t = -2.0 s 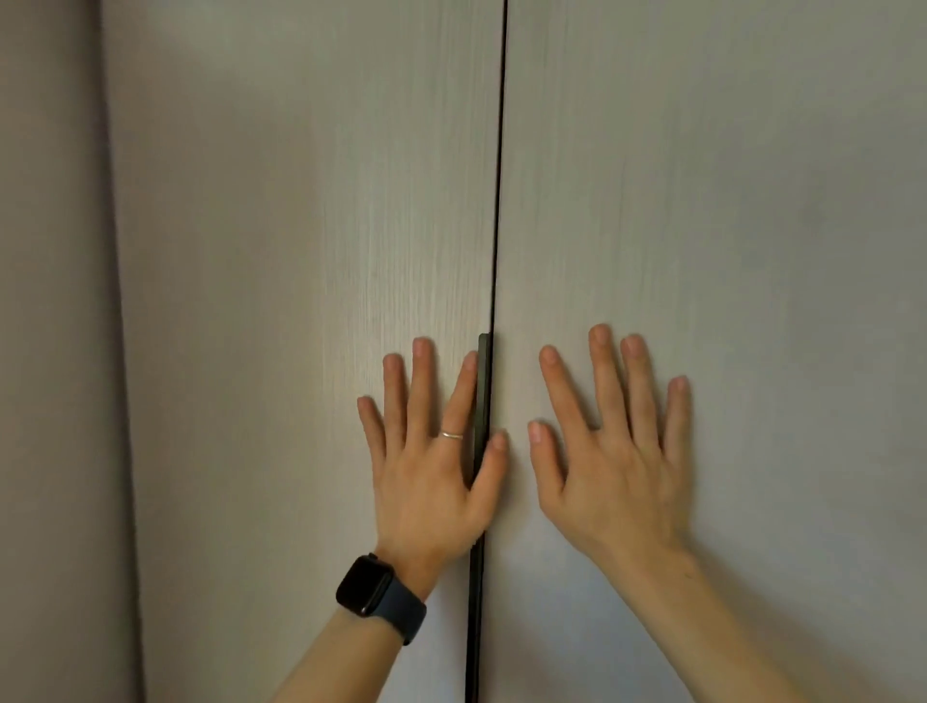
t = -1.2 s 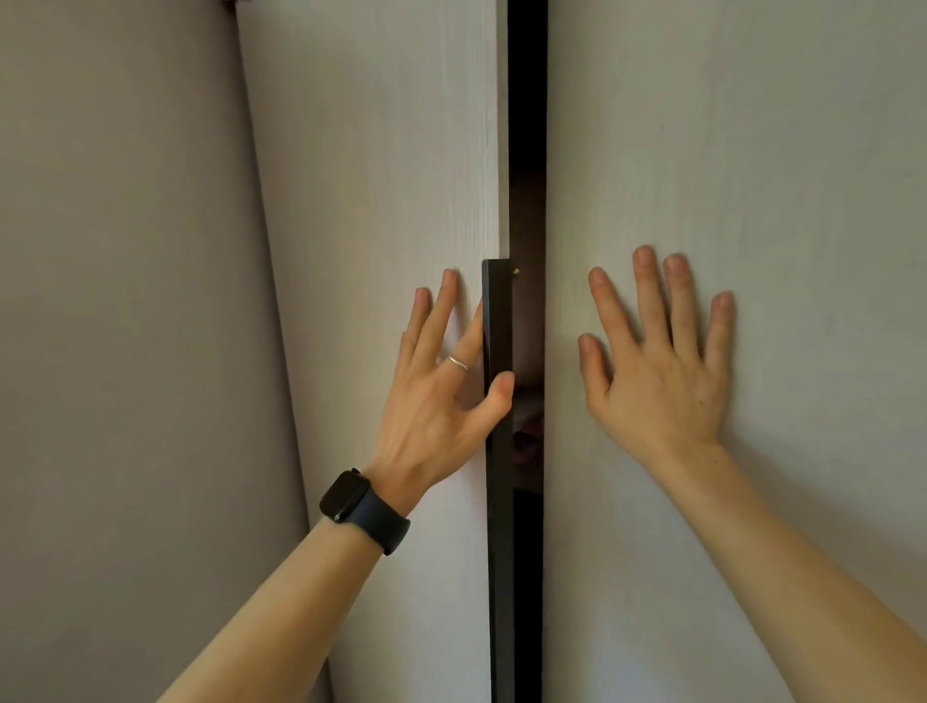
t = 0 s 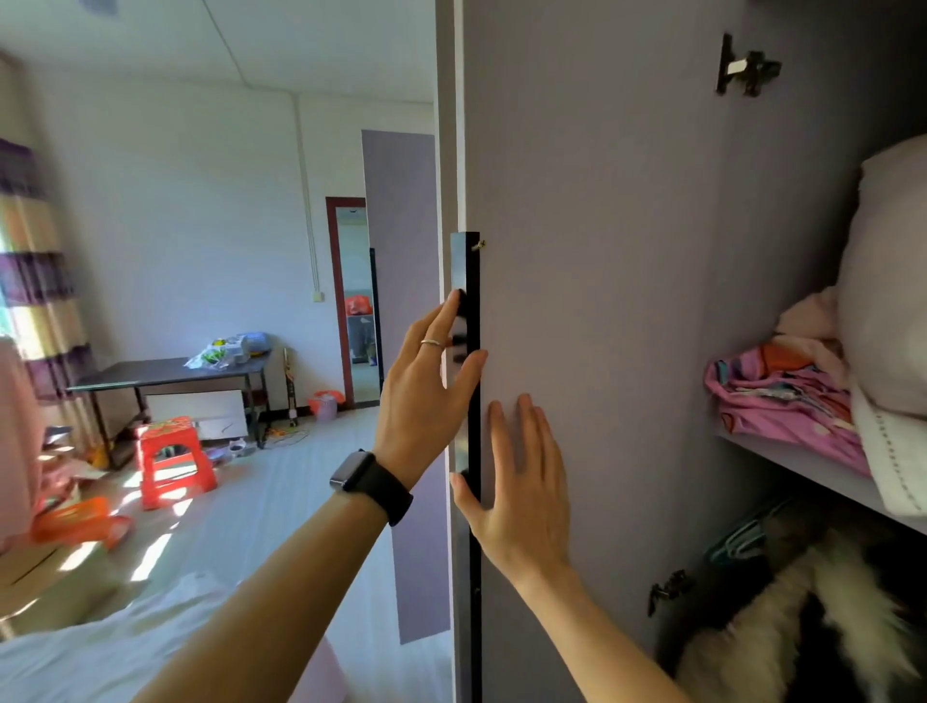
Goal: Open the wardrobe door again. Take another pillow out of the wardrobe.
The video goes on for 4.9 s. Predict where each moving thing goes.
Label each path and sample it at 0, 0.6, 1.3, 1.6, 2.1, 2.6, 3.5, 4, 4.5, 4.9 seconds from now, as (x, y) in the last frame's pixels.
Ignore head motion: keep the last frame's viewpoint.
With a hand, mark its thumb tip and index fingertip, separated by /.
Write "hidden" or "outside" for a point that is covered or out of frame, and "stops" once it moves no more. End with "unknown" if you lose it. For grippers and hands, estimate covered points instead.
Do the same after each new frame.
wardrobe door with black handle: (594, 377) (695, 409) stops
pink pillow with bow patch: (891, 275) (891, 275) (891, 275) (891, 275) (891, 275) (891, 275) (891, 275) (891, 275) (891, 275) outside
left hand: (480, 355)/(449, 289) (734, 526)/(745, 463) outside outside outside unknown
right hand: (453, 470)/(500, 405) (822, 593)/(837, 522) outside outside outside unknown

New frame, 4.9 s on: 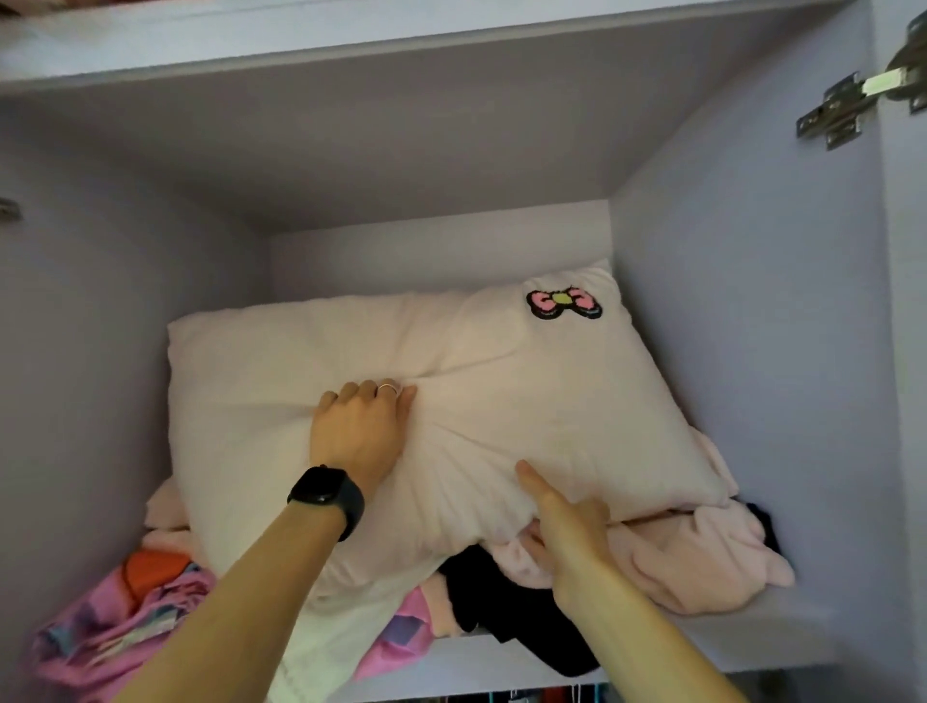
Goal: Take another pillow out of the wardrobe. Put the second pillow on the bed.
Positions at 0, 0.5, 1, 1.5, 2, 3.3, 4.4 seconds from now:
pink pillow with bow patch: (427, 413) (347, 373) (356, 387) (309, 412) outside hidden hidden
left hand: (404, 394)/(382, 412) (473, 354)/(404, 368) (470, 280)/(416, 220) (463, 197)/(382, 126) outside unknown
right hand: (509, 457)/(566, 491) (513, 371)/(601, 375) (530, 381)/(611, 420) (525, 354)/(623, 387) outside/(498, 570) outside unknown

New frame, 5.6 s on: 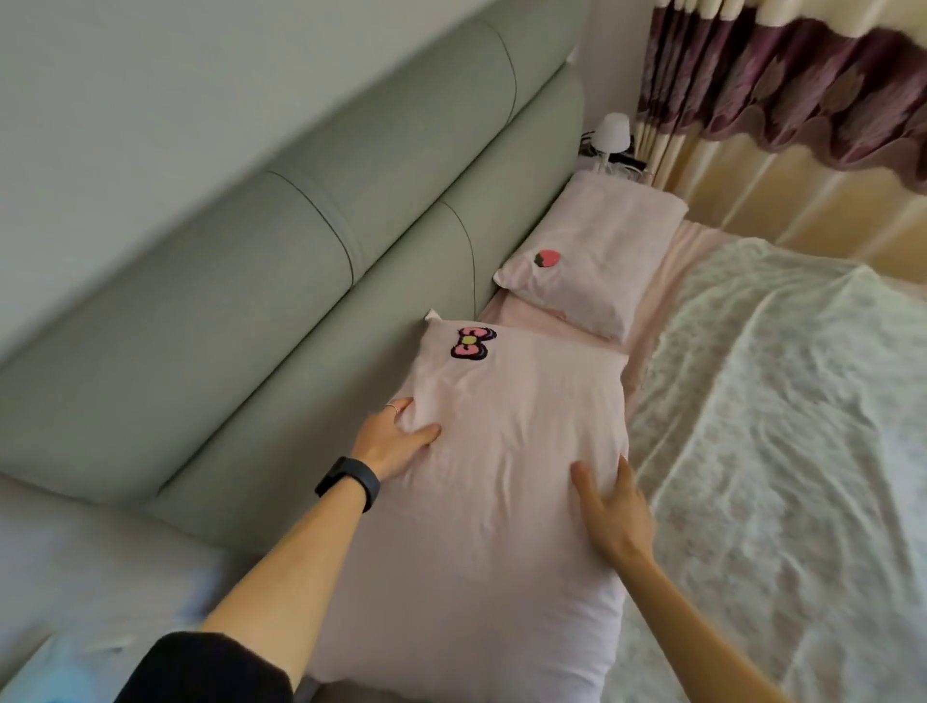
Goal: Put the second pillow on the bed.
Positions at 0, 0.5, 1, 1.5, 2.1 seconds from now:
pink pillow with bow patch: (485, 493) (493, 474) stops
left hand: (440, 425)/(412, 399) (443, 400)/(422, 376) (464, 443)/(449, 416) (506, 371)/(503, 346) (504, 369)/(500, 347)
right hand: (581, 463)/(620, 455) (530, 460)/(577, 452) (489, 466)/(509, 439) (526, 372)/(538, 356) (522, 383)/(542, 363)

